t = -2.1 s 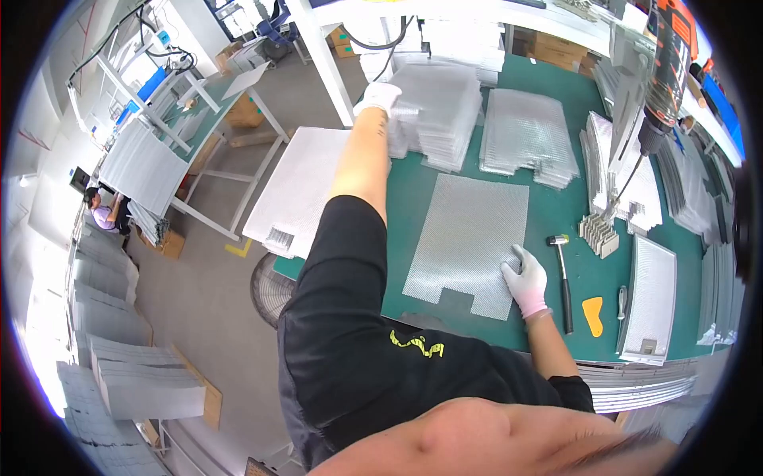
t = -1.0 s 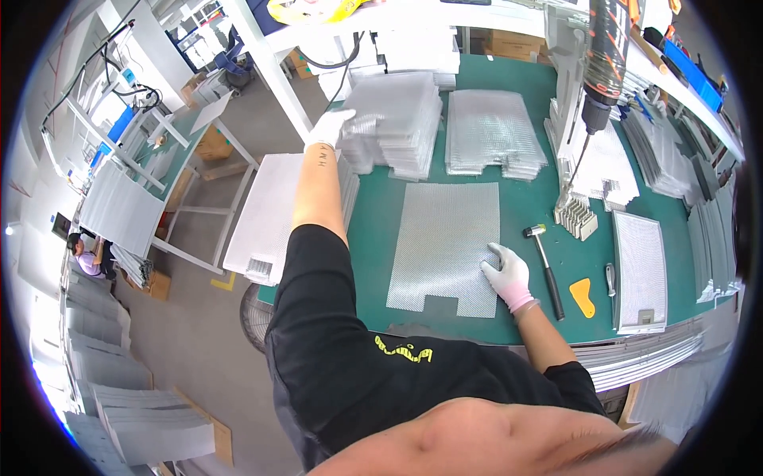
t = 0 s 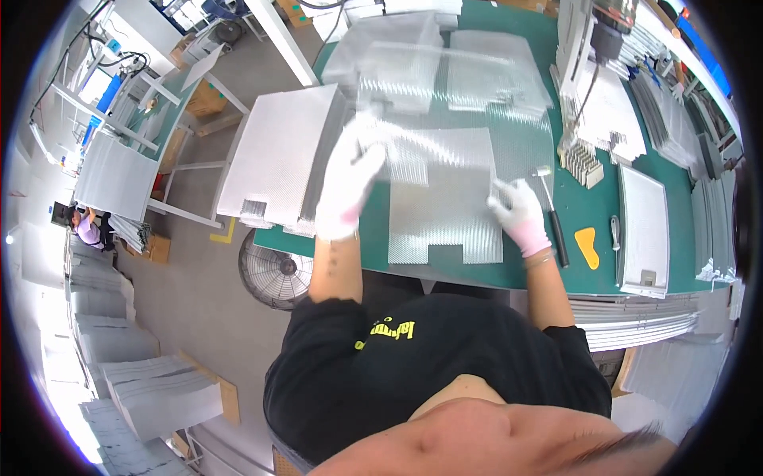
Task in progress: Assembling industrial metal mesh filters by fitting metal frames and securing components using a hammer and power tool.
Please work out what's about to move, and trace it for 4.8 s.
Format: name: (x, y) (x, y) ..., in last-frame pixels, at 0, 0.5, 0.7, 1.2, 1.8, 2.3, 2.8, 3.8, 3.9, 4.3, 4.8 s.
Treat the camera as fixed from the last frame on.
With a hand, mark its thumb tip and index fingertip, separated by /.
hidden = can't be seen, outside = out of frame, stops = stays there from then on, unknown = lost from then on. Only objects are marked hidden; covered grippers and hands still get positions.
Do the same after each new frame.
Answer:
notched metal mesh sheet: (453, 119) (447, 177) (445, 186) (443, 193) (442, 191) (445, 190) (445, 190) hidden hidden hidden hidden
notched metal mesh sheet: (496, 67) (496, 67) (496, 67) (496, 67) (496, 67) (490, 68) (497, 62) (448, 182) (446, 186) (447, 185) (421, 183)
left hand: (381, 148)/(375, 115) (411, 231)/(381, 199) (411, 239)/(383, 207) (411, 244)/(384, 212) (406, 245)/(376, 214) (412, 236)/(406, 207) (403, 222)/(394, 195) (409, 246)/(394, 214) (409, 246)/(393, 215) (409, 247)/(394, 218) (409, 246)/(404, 214)
right hand: (494, 202)/(499, 179) (492, 233)/(522, 192) (489, 235)/(516, 194) (485, 239)/(504, 202) (488, 236)/(496, 211) (523, 96)/(531, 94) (544, 57)/(546, 51) (494, 239)/(498, 219) (492, 239)/(495, 222) (490, 241)/(495, 222) (464, 147)/(469, 132)

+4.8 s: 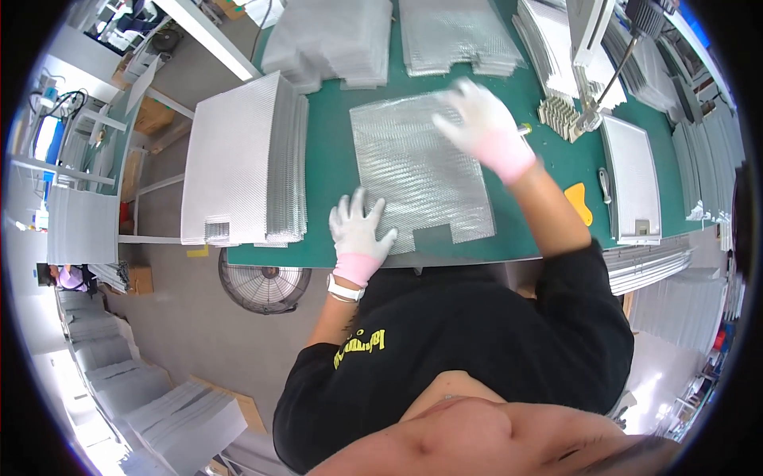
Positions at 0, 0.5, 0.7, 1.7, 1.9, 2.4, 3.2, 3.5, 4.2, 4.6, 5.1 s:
notched metal mesh sheet: (327, 36) (325, 23) (318, 25) (318, 39) (392, 100) (417, 166) (420, 170) (427, 167) stops
notched metal mesh sheet: (572, 54) (572, 54) (572, 54) (572, 54) (572, 54) (572, 54) (572, 54) (572, 54) (572, 54) (598, 66) (596, 65)
left hand: (393, 231)/(382, 197) (409, 225)/(388, 197) (409, 226)/(386, 197) (400, 222)/(384, 198) (381, 216)/(353, 184) (389, 215)/(347, 181) (390, 204)/(354, 169) (385, 206)/(346, 174) (393, 197)/(369, 157) (407, 203)/(391, 163) (410, 213)/(390, 174)
right hand: (439, 118)/(443, 100) (356, 30)/(377, 15) (352, 23)/(364, 3) outside (509, 127)/(506, 89) (491, 217)/(493, 195) (476, 217)/(479, 196) (488, 198)/(493, 180) (582, 51)/(615, 54) (561, 76)/(587, 72) (562, 68)/(583, 66)

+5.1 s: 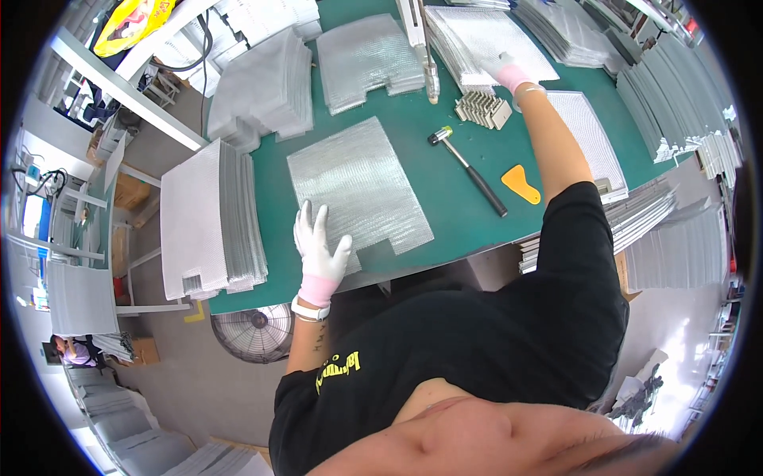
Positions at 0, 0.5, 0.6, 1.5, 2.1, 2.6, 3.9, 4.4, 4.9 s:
notched metal mesh sheet: (491, 45) (507, 40) (481, 42) (488, 103) (301, 237) (343, 203) (362, 193) (369, 210) (371, 213)
gray-green plastic latch: hidden hidden hidden hidden hidden hidden (488, 112) (511, 130) (403, 294)
left hand: (350, 239)/(324, 207) (356, 241)/(330, 210) (350, 245)/(320, 216) (368, 228)/(360, 197) (348, 243)/(343, 214) (344, 259)/(305, 232) (344, 250)/(331, 213) (356, 311)/(359, 304) (366, 282)/(376, 282)
right hand: (477, 62)/(501, 53) (494, 82)/(493, 65) (480, 67)/(495, 54) (543, 39)/(561, 38) (457, 196)/(470, 153) (412, 225)/(418, 180) (485, 121)/(494, 95) (512, 139)/(521, 126) (405, 297)/(398, 290)

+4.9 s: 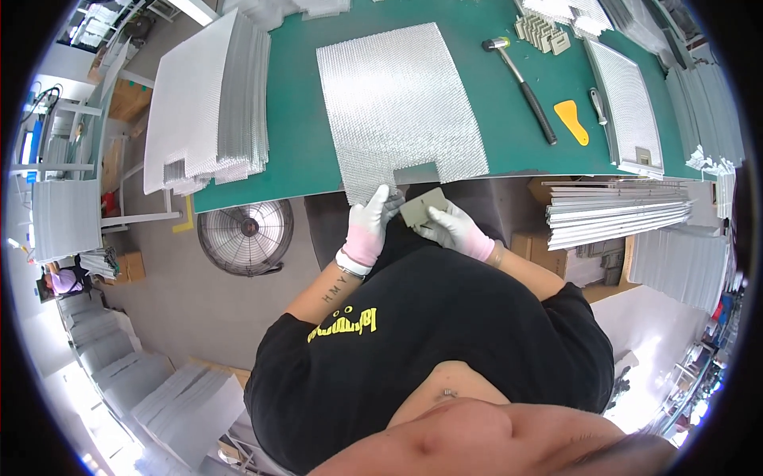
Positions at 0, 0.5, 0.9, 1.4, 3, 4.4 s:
notched metal mesh sheet: (401, 109) (399, 114) (401, 114) (402, 114) (430, 139) (454, 98)
gray-green plastic latch: (423, 208) (426, 202) (426, 199) (427, 196) (476, 211) hidden
left hand: (383, 187)/(393, 190) (387, 196)/(394, 193) (391, 198)/(397, 195) (396, 196)/(403, 190) (471, 193)/(479, 159) (476, 192)/(492, 174)
right hand: (426, 211)/(417, 203) (432, 199)/(423, 194) (429, 198)/(425, 193) (430, 194)/(427, 187) (487, 192)/(478, 192) (543, 245)/(540, 240)

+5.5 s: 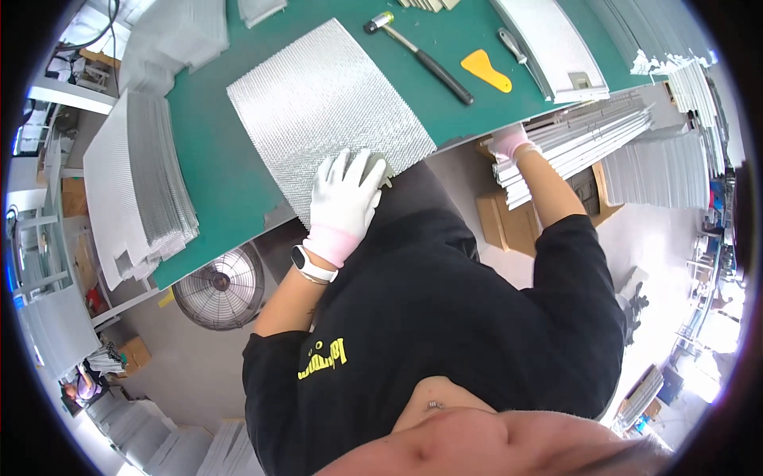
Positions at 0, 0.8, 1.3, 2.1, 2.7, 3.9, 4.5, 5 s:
aluminum frame strip: hidden hidden hidden (432, 157) (457, 188) (427, 190) (432, 199) (437, 205)
left hand: (373, 189)/(373, 159) (443, 199)/(447, 192) (420, 207)/(423, 194) (202, 226)/(240, 205) (298, 230)/(311, 216) (360, 89)/(364, 81) stops
right hand: (490, 142)/(492, 131) (477, 175)/(478, 170) (471, 170)/(462, 161) (509, 140)/(468, 135) outside/(420, 11) (403, 140)/(396, 110) (411, 154)/(400, 123) (407, 158)/(399, 126)

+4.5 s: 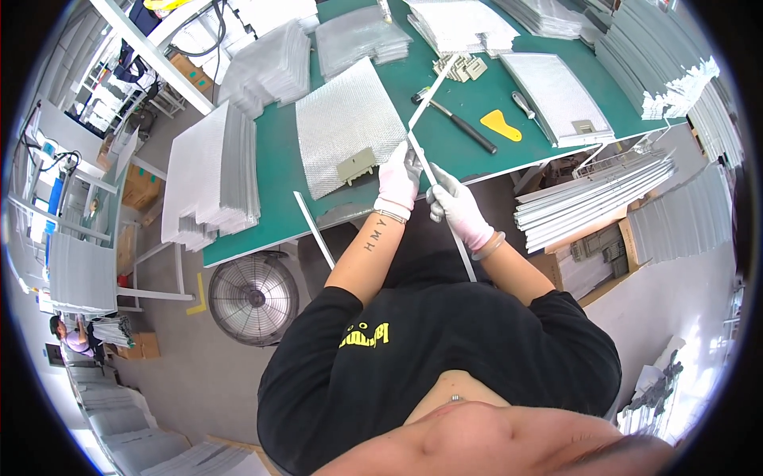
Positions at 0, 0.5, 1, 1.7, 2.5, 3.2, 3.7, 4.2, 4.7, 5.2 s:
notched metal mesh sheet: (349, 126) (349, 126) (349, 126) (329, 90) (250, 10) (275, 20) (273, 18) (287, 57) (308, 87) (330, 117)
gray-green plastic latch: (356, 165) (356, 165) (356, 165) (360, 157) (287, 92) (307, 99) (305, 100) (317, 131) (326, 144) (341, 166)
aluminum frame strip: (453, 232) (457, 238) (464, 213) (453, 205) (395, 123) (391, 125) (393, 129) (393, 121) (392, 123) (403, 139)
left hand: (402, 144)/(403, 138) (404, 142)/(407, 137) (371, 187)/(375, 177) (300, 189)/(263, 159) (212, 133)/(205, 119) (235, 138)/(211, 119) (244, 135)/(235, 126) (258, 143)/(249, 127) (266, 143)/(260, 134) (290, 168)/(284, 157)
right hand: (434, 188)/(429, 168) (432, 192)/(429, 170) (404, 135)/(405, 139) (421, 125)/(416, 124) (363, 54)/(390, 62) (382, 58)/(393, 66) (386, 73)/(402, 79) (387, 70)/(382, 56) (390, 78)/(391, 66) (398, 112)/(397, 92)

